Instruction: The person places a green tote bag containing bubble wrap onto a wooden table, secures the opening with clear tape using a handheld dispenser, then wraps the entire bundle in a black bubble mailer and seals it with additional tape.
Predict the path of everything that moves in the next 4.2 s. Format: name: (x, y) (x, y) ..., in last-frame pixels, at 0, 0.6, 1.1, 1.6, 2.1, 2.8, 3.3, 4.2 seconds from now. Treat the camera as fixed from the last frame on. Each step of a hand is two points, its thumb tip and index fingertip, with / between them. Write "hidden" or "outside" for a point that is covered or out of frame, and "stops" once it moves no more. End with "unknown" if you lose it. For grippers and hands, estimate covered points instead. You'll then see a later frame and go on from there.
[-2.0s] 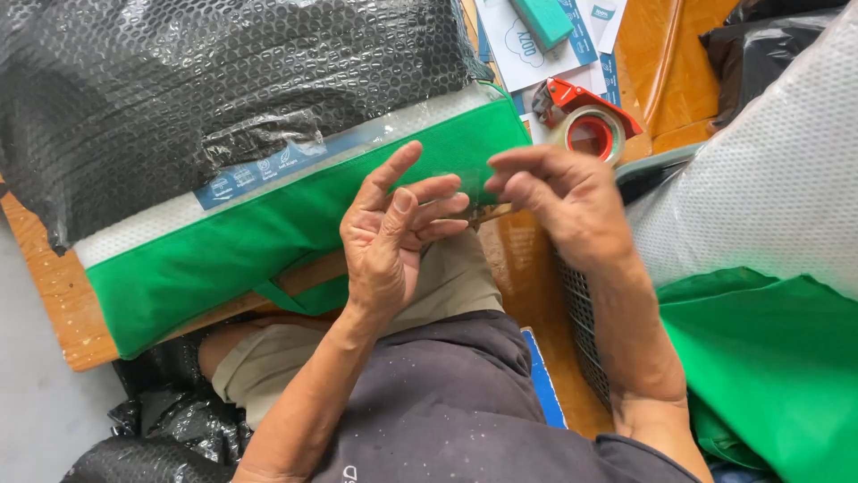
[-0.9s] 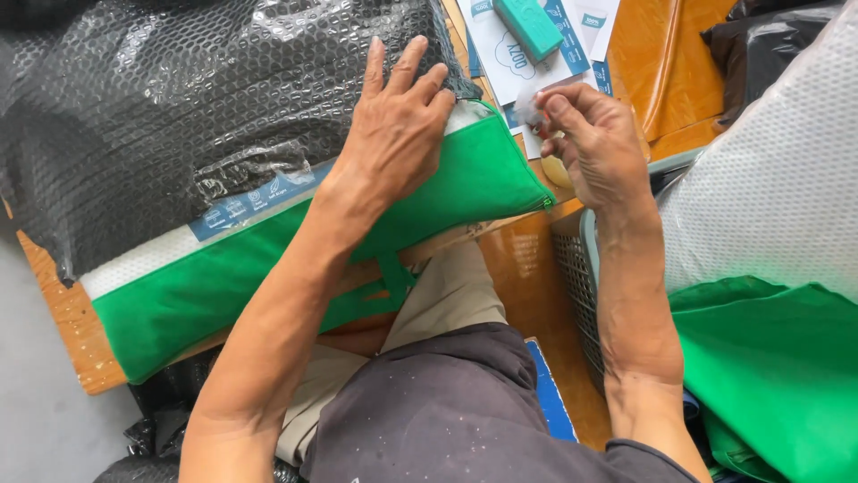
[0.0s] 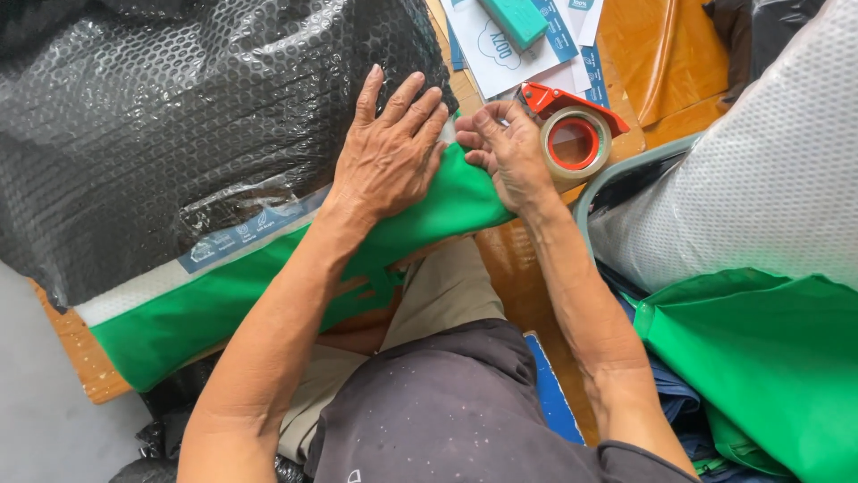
green tote bag with white padding: (302, 252) (281, 246) (289, 243) (285, 245) (284, 248) (284, 248) (285, 247) (280, 252)
strip of clear tape: (463, 121) (456, 138) (427, 127) (426, 133) (419, 139) hidden hidden hidden
left hand: (446, 143)/(446, 107) (427, 156)/(429, 120) (421, 159)/(423, 88) (417, 159)/(431, 107) (422, 157)/(416, 138) (419, 159)/(422, 96) (417, 157)/(420, 95) (415, 163)/(414, 96)
right hand: (477, 113)/(482, 114) (473, 134)/(469, 135) (435, 128)/(437, 143) (428, 129)/(432, 145) (419, 132)/(440, 132) (433, 129)/(441, 115) (413, 141)/(427, 124) (426, 150)/(432, 129)

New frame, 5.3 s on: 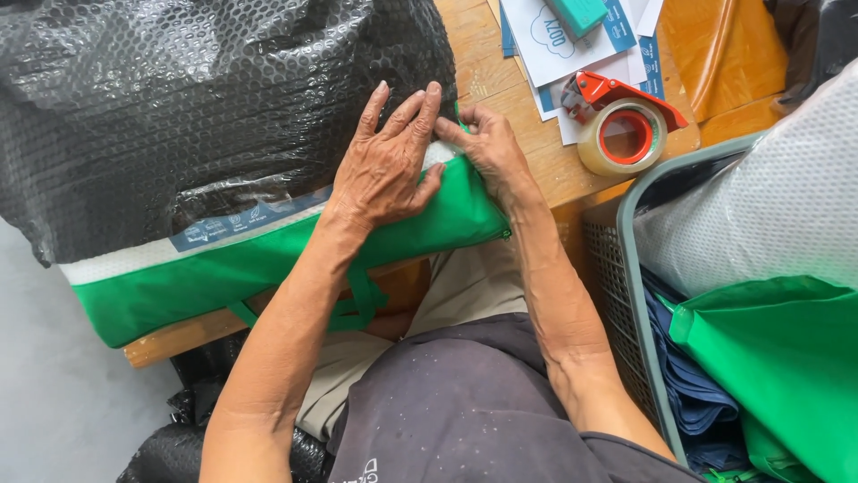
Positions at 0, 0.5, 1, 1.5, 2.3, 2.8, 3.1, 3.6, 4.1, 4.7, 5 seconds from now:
green tote bag with white padding: (284, 244) (285, 242) (286, 243) (295, 224) (379, 202) (379, 207) (364, 212) (381, 207) (376, 207) (319, 234) (333, 200)
black bubble wrap sheet: (221, 105) (225, 110) (220, 109) (226, 104) (279, 101) (256, 97) (233, 108) (259, 97) (270, 108) (193, 160) (208, 125)
red tape dispenser with clear tape roll: (622, 125) (622, 125) (622, 125) (622, 125) (622, 125) (628, 119) (644, 109) (646, 100) (645, 101) (636, 153) (693, 165)
left hand: (440, 165)/(435, 89) (441, 165)/(444, 93) (439, 163)/(440, 89) (187, 182)/(75, 145) (120, 266)/(146, 254) (127, 252)/(132, 264) (81, 261)/(126, 278) (144, 246)/(142, 263) (129, 264)/(117, 245) (355, 290)/(292, 246) (371, 215)/(310, 200)
right hand: (437, 123)/(442, 121) (454, 139)/(446, 122) (454, 147)/(451, 133) (480, 131)/(469, 112) (583, 78)/(588, 49) (584, 148)/(567, 110) (609, 135)/(595, 106) (620, 128)/(605, 103) (636, 143)/(651, 111) (531, 203)/(614, 185) (650, 231)/(692, 197)

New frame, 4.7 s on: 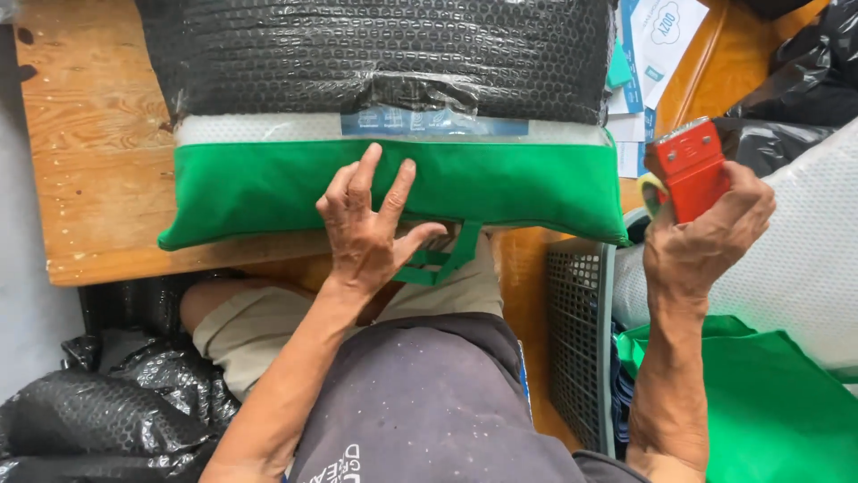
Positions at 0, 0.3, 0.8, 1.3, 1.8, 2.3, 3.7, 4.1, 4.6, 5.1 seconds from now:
green tote bag with white padding: (395, 174) (407, 151) (401, 129) stops
black bubble wrap sheet: (382, 54) (380, 32) (366, 37) stops
red tape dispenser with clear tape roll: (684, 172) (711, 192) (541, 233) (451, 263) (406, 283) (417, 290) (379, 279) (357, 314) (678, 157) (641, 149)
strip of clear tape: hidden hidden hidden hidden (353, 266) (353, 281) hidden hidden (99, 183) (168, 193)
left hand: (447, 225)/(412, 167) (467, 166)/(426, 134) (464, 212)/(462, 188) (402, 246)/(393, 228) (350, 259)/(329, 232) (336, 261)/(316, 232) (389, 291)/(402, 255) (503, 327)/(512, 294) (118, 193)/(49, 196) (177, 194)/(120, 213)
right hand: (650, 173)/(723, 169) (712, 216)/(763, 189) (539, 237)/(574, 215) (444, 268)/(462, 242) (415, 286)/(388, 270) (429, 299)/(399, 277) (413, 304)/(422, 299) (373, 301)/(414, 303) (685, 164)/(721, 126) (641, 160)/(652, 137)

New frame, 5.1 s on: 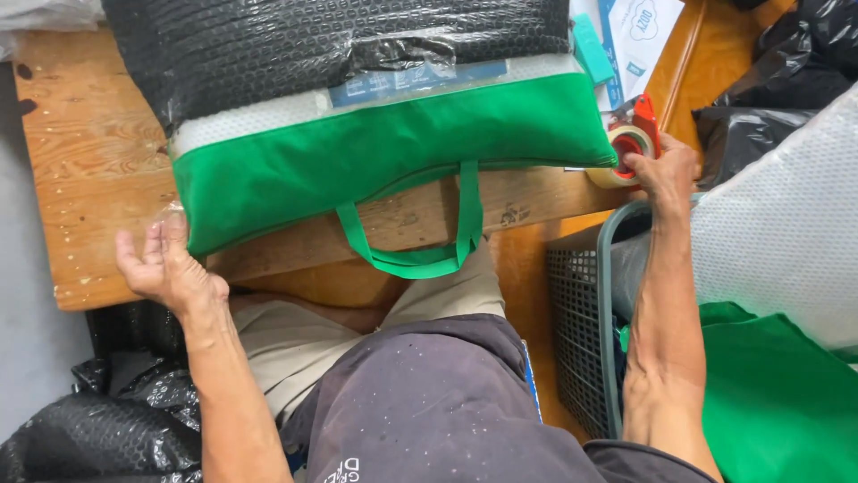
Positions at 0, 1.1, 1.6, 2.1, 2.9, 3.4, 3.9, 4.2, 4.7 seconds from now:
green tote bag with white padding: (391, 137) (388, 201) (395, 183) stops
black bubble wrap sheet: (342, 43) (349, 93) (296, 83) stops
strip of clear tape: (168, 215) (106, 299) (165, 294) (261, 318) (267, 320) (217, 278) (104, 199) (120, 197) (126, 197)
left hand: (176, 216)/(122, 236) (151, 305)/(68, 323) (156, 348)/(92, 317) (195, 334)/(186, 291) (242, 320)/(155, 307) (183, 283)/(97, 268) (59, 196)/outside (90, 197)/(42, 172) (111, 196)/(69, 174)
right hand: (627, 159)/(636, 136) (547, 170)/(567, 148) (339, 274)/(341, 245) (282, 301)/(255, 276) (313, 309)/(305, 271) (265, 263)/(261, 191) (135, 185)/(125, 139) (144, 197)/(129, 157) (133, 199)/(107, 164)

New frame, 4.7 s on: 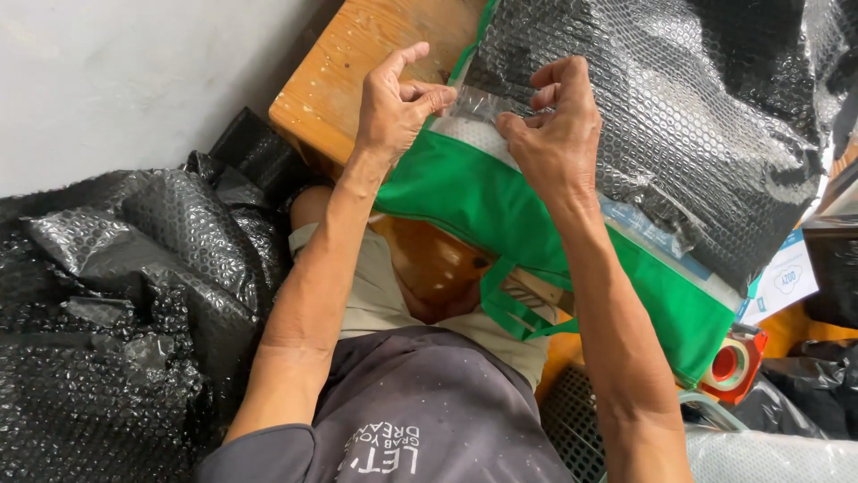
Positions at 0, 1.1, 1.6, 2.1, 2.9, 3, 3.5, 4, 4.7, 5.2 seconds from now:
black bubble wrap sheet: (664, 107) (661, 104) (663, 118) (670, 120) (664, 126) (661, 126) (660, 121) (655, 116) (655, 117) (668, 131)
strip of clear tape: (479, 106) (464, 113) (460, 122) (462, 122) (468, 121) (469, 121) (473, 121) (464, 121) (469, 124) (480, 120)
left hand: (456, 92)/(429, 46) (454, 108)/(427, 67) (452, 109)/(419, 76) (410, 110)/(404, 71) (487, 150)/(466, 105) (473, 140)/(451, 102) (460, 107)/(443, 121) (456, 102)/(422, 124) (452, 118)/(442, 119) (471, 103)/(427, 123)
right hand: (505, 119)/(535, 90) (458, 174)/(477, 125) (446, 188)/(472, 127) (445, 189)/(470, 127) (457, 169)/(472, 134) (445, 179)/(469, 134) (445, 184)/(474, 133) (432, 183)/(489, 112) (455, 175)/(497, 161) (453, 165)/(501, 109)

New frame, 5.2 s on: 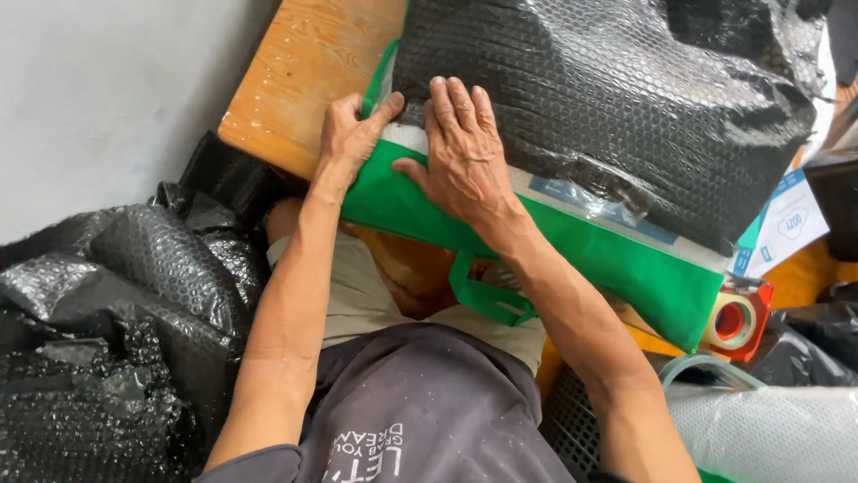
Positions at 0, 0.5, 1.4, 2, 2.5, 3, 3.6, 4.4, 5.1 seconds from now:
green tote bag with white padding: (536, 217) (510, 220) (532, 238) (511, 251) (527, 222) (546, 186) (426, 42) (434, 53) (305, 282)
black bubble wrap sheet: (603, 94) (599, 89) (608, 103) (594, 91) (622, 79) (665, 61) (590, 192) (596, 214) (564, 209)
left hand: (402, 97)/(362, 124) (392, 63)/(374, 34) outside outside unknown
right hand: (393, 163)/(429, 98) (693, 134)/(744, 104) (780, 79)/(796, 86) unknown

